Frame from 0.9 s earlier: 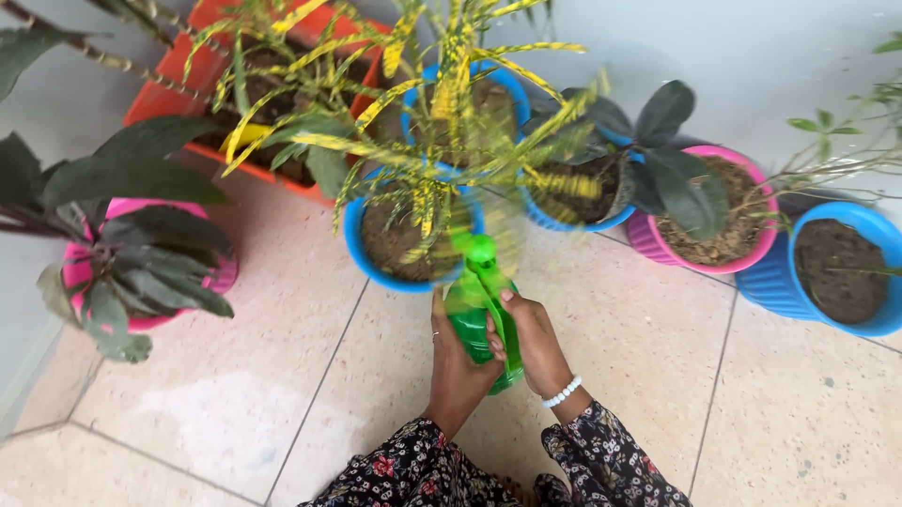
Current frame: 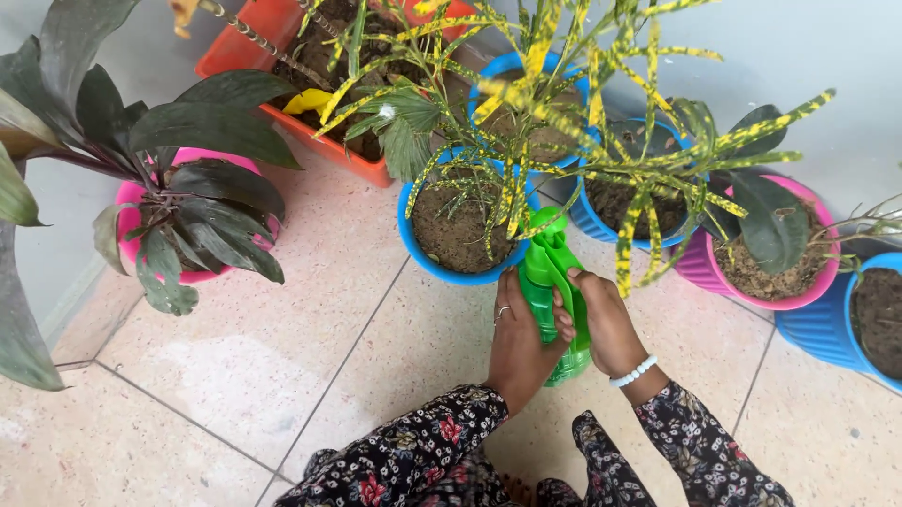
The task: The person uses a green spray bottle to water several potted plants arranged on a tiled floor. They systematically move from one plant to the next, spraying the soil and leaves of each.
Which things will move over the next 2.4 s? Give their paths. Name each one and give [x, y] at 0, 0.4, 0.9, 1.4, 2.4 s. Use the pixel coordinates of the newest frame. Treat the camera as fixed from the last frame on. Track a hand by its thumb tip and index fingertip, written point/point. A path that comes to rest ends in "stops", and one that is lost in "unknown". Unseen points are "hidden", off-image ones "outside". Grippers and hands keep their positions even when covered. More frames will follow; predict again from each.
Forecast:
left hand: [567, 332]/[510, 268] [567, 342]/[511, 269] [565, 347]/[522, 271] stops
right hand: [574, 271]/[560, 303] [581, 269]/[563, 303] [572, 281]/[560, 314] [567, 284]/[552, 316] [569, 288]/[553, 318]

